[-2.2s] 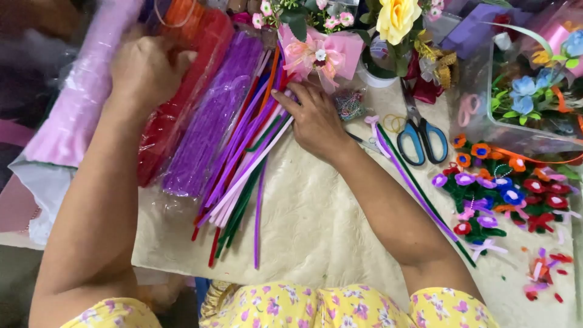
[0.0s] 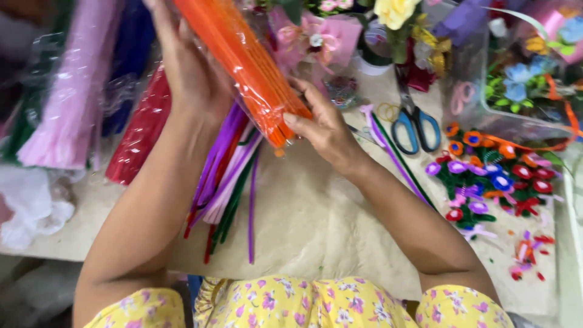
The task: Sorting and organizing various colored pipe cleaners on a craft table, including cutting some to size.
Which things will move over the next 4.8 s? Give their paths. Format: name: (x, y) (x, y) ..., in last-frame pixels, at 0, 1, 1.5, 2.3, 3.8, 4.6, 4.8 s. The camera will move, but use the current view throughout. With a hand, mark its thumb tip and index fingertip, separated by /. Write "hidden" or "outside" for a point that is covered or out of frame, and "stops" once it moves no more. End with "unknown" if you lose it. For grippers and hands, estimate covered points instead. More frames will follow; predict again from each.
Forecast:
pack of orange pipe cleaners: (239, 56) (234, 60) (232, 65) (252, 73) (253, 66) (248, 61) (243, 61)
left hand: (154, 9)/(229, 21) (316, 140)/(299, 103) (315, 145)/(296, 113) (312, 142)/(281, 104) (304, 132)/(275, 93) (290, 125)/(288, 123) (287, 127)/(284, 124)
right hand: (287, 117)/(282, 79) (317, 149)/(323, 131) (316, 146)/(320, 140) (319, 144)/(316, 145) (310, 140)/(306, 158) (297, 144)/(303, 150) (299, 144)/(303, 153)

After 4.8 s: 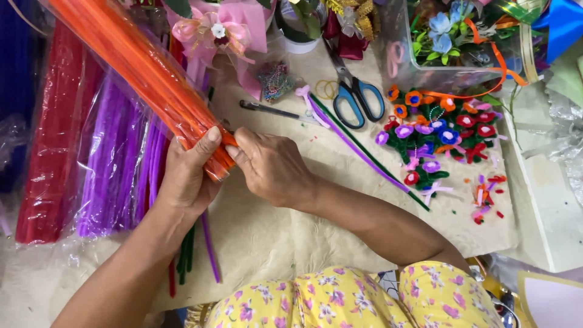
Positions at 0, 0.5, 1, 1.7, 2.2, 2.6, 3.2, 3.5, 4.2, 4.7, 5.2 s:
pack of orange pipe cleaners: (141, 68) (134, 76) (136, 82) (72, 79) (54, 82) outside outside outside stops
small bunch of orange pipe cleaners: hidden hidden hidden (201, 125) (301, 137) (308, 151) (228, 102) stops
left hand: (217, 131)/(215, 127) (205, 134)/(205, 112) (221, 131)/(211, 108) (177, 111)/(156, 99) (152, 102)/(131, 87) (81, 124)/(63, 96) (66, 203)/outside outside outside unknown
right hand: (230, 149)/(240, 156) (245, 148)/(253, 161) (249, 141)/(252, 159) (261, 174)/(272, 186) (376, 187)/(383, 191) (374, 205)/(382, 177) (320, 193)/(323, 169) (277, 191)/(278, 162) (202, 192)/(165, 165) (267, 179)/(255, 147) (256, 173)/(242, 150)

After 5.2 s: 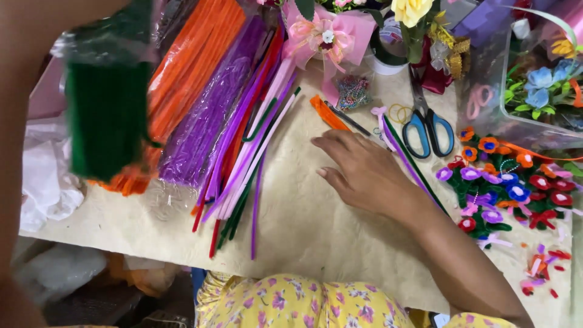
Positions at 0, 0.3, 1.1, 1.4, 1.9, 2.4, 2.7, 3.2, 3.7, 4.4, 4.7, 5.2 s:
pack of dark green pipe cleaners: hidden (181, 82) (250, 87) (267, 71) (263, 71) (252, 71) (259, 74) (261, 76) (262, 78) (263, 76) (261, 76) (265, 80)
small bunch of dark green pipe cleaners: hidden hidden hidden hidden hidden hidden hidden hidden hidden (308, 132) (309, 116) (336, 140)
right hand: (321, 170)/(313, 145) (278, 146)/(267, 133) (300, 149)/(288, 124) (315, 125)/(305, 114) (322, 124)/(326, 126) (307, 126)/(315, 125) (314, 123)/(317, 120) (303, 129)/(309, 124) (311, 127)/(311, 124) (309, 125)/(314, 124) (306, 125)/(296, 121) (303, 146)/(308, 149)

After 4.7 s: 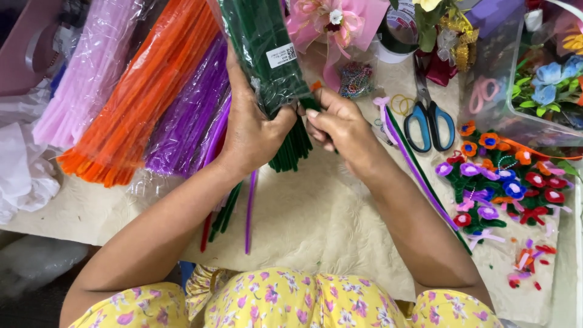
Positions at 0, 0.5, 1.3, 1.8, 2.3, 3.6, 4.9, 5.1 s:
pack of dark green pipe cleaners: (266, 59) (270, 64) (73, 52) (64, 62) stops
small bunch of dark green pipe cleaners: (312, 106) (339, 134) (364, 161) (359, 157) (360, 143) stops
bunch of mixed-color pipe cleaners: (226, 196) (226, 196) (226, 196) (226, 196) (244, 133) (209, 110) (232, 108) (245, 115)
left hand: (291, 100)/(234, 32) (283, 105)/(249, 45) (96, 70)/(65, 6) (86, 86)/outside (265, 152)/(275, 124) (200, 117)/(210, 76) (222, 104)/(226, 65) (240, 112)/(244, 79)
right hand: (308, 115)/(297, 110) (304, 137)/(309, 141) (413, 218)/(422, 216) (390, 211)/(403, 201) (377, 181)/(381, 154) (399, 155)/(395, 130) (402, 177)/(387, 150) (431, 267)/(392, 244)

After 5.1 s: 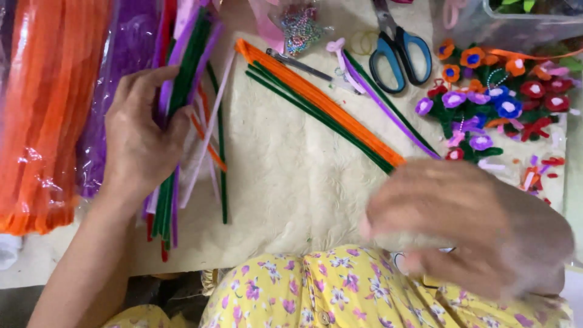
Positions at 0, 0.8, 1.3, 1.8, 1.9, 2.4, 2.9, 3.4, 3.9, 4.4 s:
pack of orange pipe cleaners: (50, 100) (50, 100) (50, 100) (50, 100) (50, 100) (50, 100) (43, 83) (2, 137) outside outside
pack of red pipe cleaners: hidden hidden hidden hidden hidden hidden hidden hidden (87, 93) (103, 51)
bunch of mixed-color pipe cleaners: (180, 114) (200, 130) (196, 130) (205, 128) (213, 131) (219, 133) (205, 133) stops
left hand: (182, 109)/(173, 70) (197, 112)/(203, 85) (155, 102)/(160, 81) (199, 126)/(183, 93) (219, 136)/(209, 102) (223, 142)/(222, 116) (91, 126)/(44, 80) (15, 124)/outside outside (105, 90)/(45, 51)
right hand: (409, 261)/(367, 234) (249, 166)/(224, 132) (247, 145)/(234, 124) (239, 149)/(231, 125) (240, 149)/(234, 124) (225, 146)/(218, 117) (235, 146)/(226, 121) (233, 150)/(225, 124) (233, 154)/(224, 128) (235, 155)/(224, 128)

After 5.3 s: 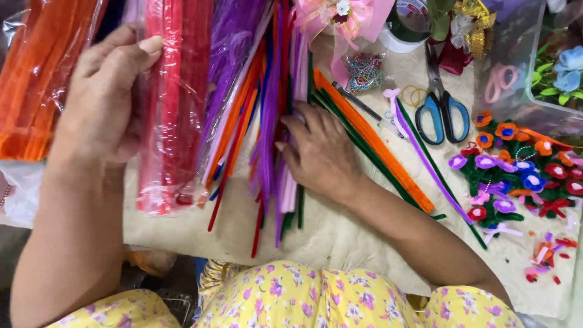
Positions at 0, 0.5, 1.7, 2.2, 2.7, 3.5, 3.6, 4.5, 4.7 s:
pack of red pipe cleaners: (175, 87) (256, 80) (255, 71) (253, 73) (246, 64) (260, 65) (257, 65) (194, 45) (194, 43)
blue and black scissors: (438, 100) (438, 100) (438, 100) (438, 100) (438, 100) (438, 100) (438, 100) (451, 100) (481, 117)
left hand: (157, 44)/(169, 39) (255, 37)/(263, 43) (280, 89)/(258, 62) (278, 84)/(261, 61) (277, 94)/(261, 57) (290, 115)/(262, 133) (300, 125)/(279, 149) (306, 125)/(312, 117) (306, 124)/(311, 119)
right hand: (277, 145)/(281, 118) (313, 128)/(305, 113) (327, 159)/(326, 149) (324, 167)/(317, 148) (329, 156)/(328, 134) (329, 156)/(331, 155) (328, 158)/(329, 158) (445, 115)/(473, 119) (479, 135)/(505, 126)

